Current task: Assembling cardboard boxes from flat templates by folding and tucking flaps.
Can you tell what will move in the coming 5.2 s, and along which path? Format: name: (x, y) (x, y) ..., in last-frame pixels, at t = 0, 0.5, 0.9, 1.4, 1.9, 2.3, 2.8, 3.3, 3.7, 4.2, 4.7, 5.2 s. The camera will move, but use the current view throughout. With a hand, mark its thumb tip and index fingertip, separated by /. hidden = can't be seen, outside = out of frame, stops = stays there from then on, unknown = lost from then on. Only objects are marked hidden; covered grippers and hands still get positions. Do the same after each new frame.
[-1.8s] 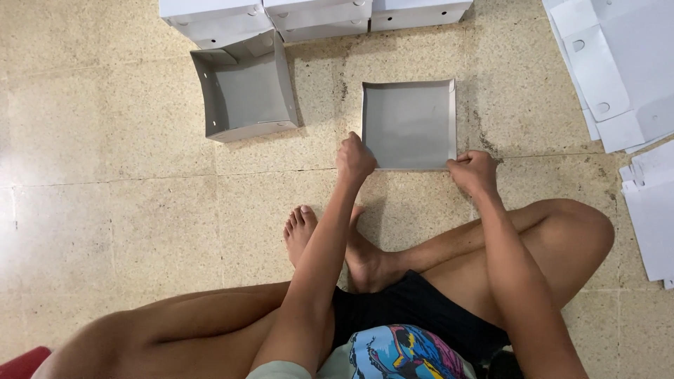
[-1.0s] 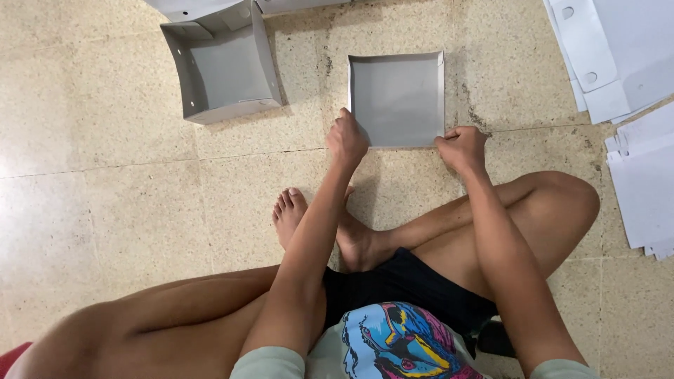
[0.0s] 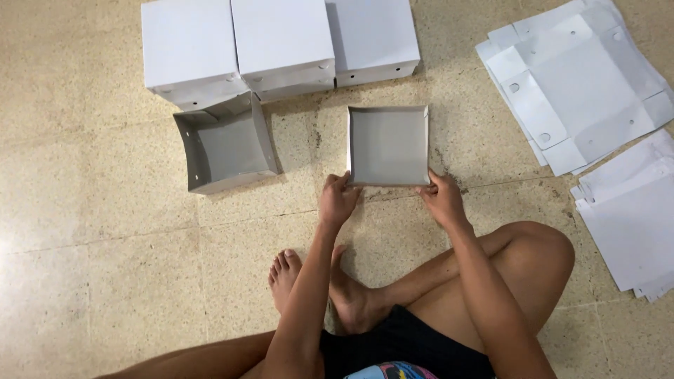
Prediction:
shallow white cardboard box lid: (389, 145) (386, 148) (384, 153) (385, 153) (404, 161) (451, 177) (458, 168) (469, 149) (436, 92) (359, 92) (368, 98) (382, 128)
deep white cardboard box base: (225, 143) (225, 143) (225, 143) (225, 143) (253, 154) (363, 162) (371, 156) (373, 152) (375, 150) (374, 151) (373, 148) (375, 167)
left hand: (355, 188)/(348, 173) (350, 185)/(349, 177) (350, 187)/(348, 183) (318, 170)/(310, 161) (306, 179)/(305, 169) (388, 201)/(380, 180) (349, 187)/(331, 172) (352, 190)/(333, 171) stops
right hand: (418, 186)/(429, 169) (419, 188)/(424, 181) (420, 189)/(423, 178) (421, 179)/(433, 179) (447, 182)/(448, 178) (493, 192)/(491, 193) (493, 183)/(493, 182) (509, 157)/(517, 152) (478, 104)/(478, 86) (386, 91)/(383, 77) (406, 106)/(401, 87) (410, 157)/(406, 137)

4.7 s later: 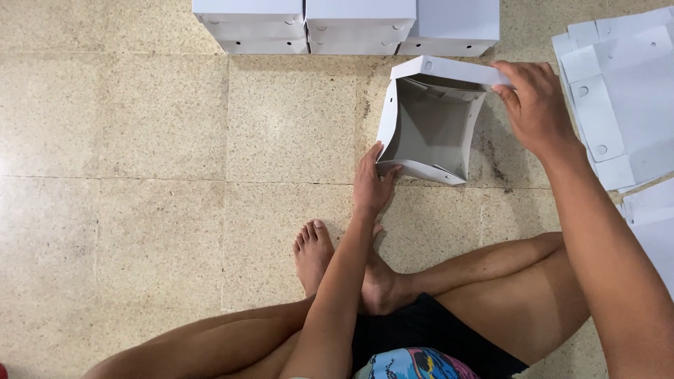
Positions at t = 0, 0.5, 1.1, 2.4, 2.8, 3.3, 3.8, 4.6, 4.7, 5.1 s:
shallow white cardboard box lid: (450, 73) (455, 109) (439, 128) (463, 139) (563, 110) (512, 35) (466, 32) outside outside outside
deep white cardboard box base: (430, 130) (427, 151) (423, 180) (451, 189) (499, 109) (487, 28) (463, 31) stops
left hand: (400, 168)/(382, 146) (403, 170)/(382, 147) (400, 173)/(373, 141) (399, 168)/(405, 161) (459, 209)/(457, 185) stops
right hand: (492, 90)/(493, 67) (478, 147)/(479, 125) (444, 191)/(443, 173) (497, 180)/(492, 182) (604, 165)/(567, 172) (584, 23)/(560, 28) (535, 18)/(526, 19) unknown

